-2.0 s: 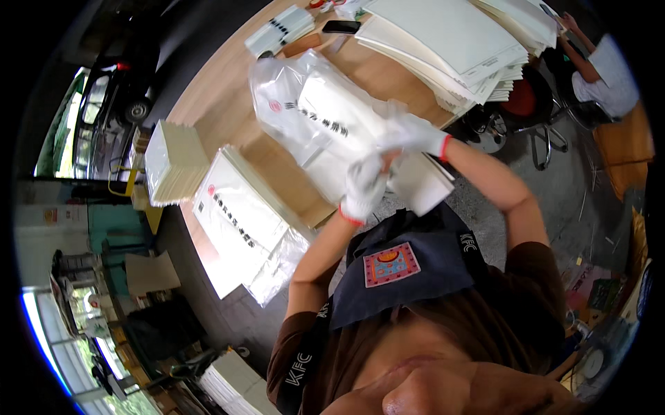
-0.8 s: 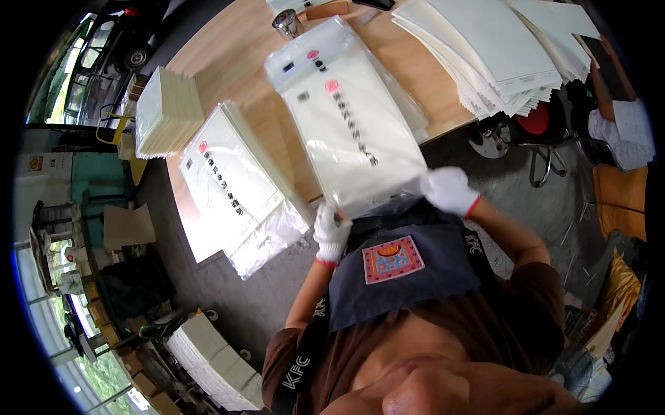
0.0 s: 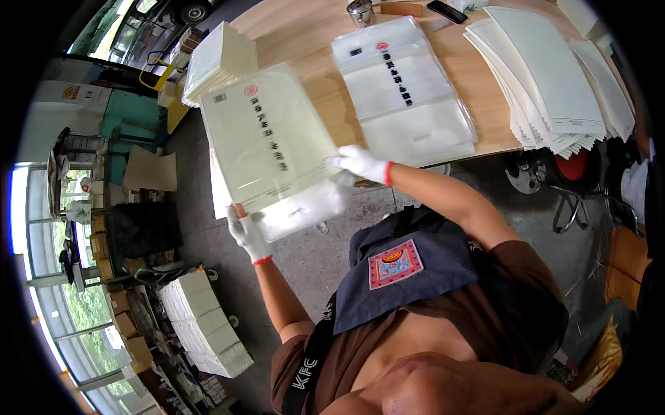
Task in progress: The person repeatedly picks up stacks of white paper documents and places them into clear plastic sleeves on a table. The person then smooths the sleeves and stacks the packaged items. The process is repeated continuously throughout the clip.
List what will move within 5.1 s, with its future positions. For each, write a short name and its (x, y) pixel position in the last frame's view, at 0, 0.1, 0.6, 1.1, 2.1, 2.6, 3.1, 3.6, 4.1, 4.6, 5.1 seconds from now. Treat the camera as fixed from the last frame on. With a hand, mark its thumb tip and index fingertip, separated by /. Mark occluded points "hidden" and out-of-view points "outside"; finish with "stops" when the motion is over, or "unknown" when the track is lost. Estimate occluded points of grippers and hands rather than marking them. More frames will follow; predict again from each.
clear printed plastic sleeve: (272, 143) (267, 156) (272, 153) stops
white paper document set: (269, 135) (263, 149) (269, 147) stops
clear printed plastic sleeve: (401, 91) (401, 91) (401, 91) (418, 95) (452, 110) (474, 115) (456, 122) (448, 119) (432, 110) (409, 127) (412, 138)
white paper document set: (551, 71) (551, 71) (551, 71) (551, 71) (551, 71) (555, 83) (509, 114) (455, 137) (433, 119) (407, 122) (410, 132)
left hand: (248, 209)/(246, 200) (248, 212)/(244, 206) (398, 142)/(395, 133) (412, 114)/(412, 114) (457, 133)/(461, 127) (506, 105)/(511, 105) (483, 160)/(487, 126) (454, 125)/(463, 105) (484, 169)/(502, 164) (418, 196)/(420, 188) (380, 214)/(373, 214)
right hand: (331, 164)/(336, 168) (312, 173)/(322, 176) (390, 199)/(388, 197) (423, 122)/(416, 124) (496, 152)/(489, 144) (538, 139)/(542, 130) (507, 151)/(517, 130) (496, 179)/(502, 173) (426, 135)/(426, 121) (464, 167)/(474, 154) (466, 202)/(473, 208)

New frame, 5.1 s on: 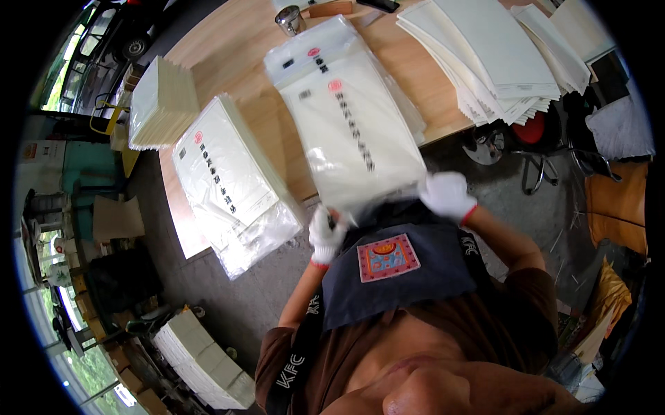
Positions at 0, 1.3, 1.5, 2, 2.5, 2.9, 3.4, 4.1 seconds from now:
clear printed plastic sleeve: (359, 140) (220, 178) stops
white paper document set: (356, 133) (216, 172) stops
clear printed plastic sleeve: (338, 81) (338, 81) (338, 81) (361, 98) (433, 110) (455, 100) (437, 90) (415, 91)
white paper document set: (497, 46) (497, 46) (497, 46) (497, 46) (497, 46) (502, 48) (484, 86) (424, 121)
left hand: (341, 221)/(334, 223) (263, 185)/(251, 173) (362, 141)/(356, 134) (340, 95)/(341, 93) (433, 160)/(450, 151) (414, 102)/(418, 98) (425, 83)/(427, 79) (372, 76)/(394, 60)
right hand: (426, 192)/(435, 196) (331, 217)/(332, 216) (361, 202)/(363, 203) (369, 118)/(368, 127) (379, 125)/(376, 117) (492, 102)/(492, 88) (477, 140)/(484, 116) (470, 166)/(476, 160)

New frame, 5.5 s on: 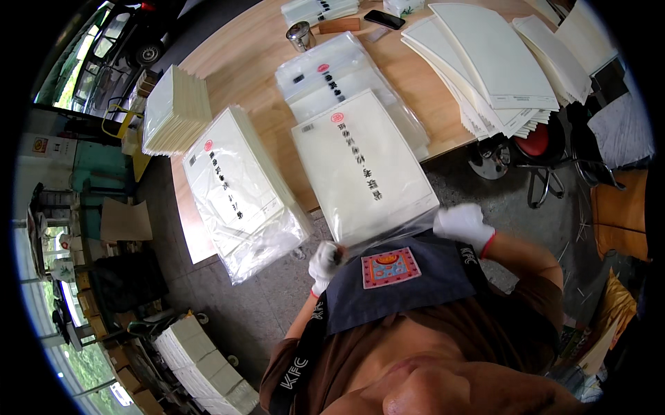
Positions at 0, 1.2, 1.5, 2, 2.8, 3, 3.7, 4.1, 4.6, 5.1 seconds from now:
clear printed plastic sleeve: (363, 171) (222, 183) (230, 190) stops
white paper document set: (361, 164) (216, 172) (226, 181) stops
clear printed plastic sleeve: (340, 95) (340, 95) (340, 95) (340, 95) (358, 111) (389, 116) (410, 106) (382, 105) (383, 132) (384, 118)
white paper document set: (494, 54) (494, 54) (494, 54) (494, 54) (494, 54) (494, 54) (494, 52) (453, 120) (462, 117) (415, 150)
left hand: (342, 244)/(338, 250) (216, 252)/(208, 245) (232, 246)/(214, 238) (372, 152)/(368, 149) (365, 104)/(368, 93) (433, 161)/(449, 154) (445, 105)/(445, 98) (409, 112)/(413, 112) (413, 121)/(409, 97) (398, 195)/(412, 188)
right hand: (438, 218)/(446, 216) (281, 184)/(298, 189) (287, 214)/(287, 204) (363, 210)/(363, 208) (394, 135)/(396, 138) (386, 128)/(389, 123) (497, 102)/(496, 93) (494, 145)/(503, 123) (474, 164)/(480, 153) (426, 148)/(417, 144)

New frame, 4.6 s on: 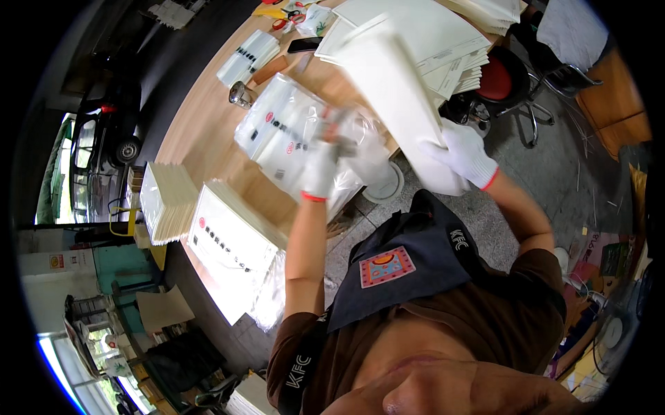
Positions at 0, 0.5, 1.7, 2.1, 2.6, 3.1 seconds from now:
clear printed plastic sleeve: (322, 158) (321, 144) (327, 182) (330, 174) (223, 250) (231, 253)
white paper document set: (400, 104) (372, 155) (324, 177) (324, 165) (216, 243) (224, 248)
left hand: (346, 134)/(340, 112) (367, 205)/(376, 193) (344, 257)/(340, 260) (333, 240)/(333, 238) (235, 304)/(231, 301) (315, 206)/(309, 196)
right hand: (426, 143)/(430, 129) (378, 150)/(371, 149) (414, 207)/(424, 203) (402, 171)/(401, 167) (277, 237)/(287, 238) (353, 242)/(363, 241)

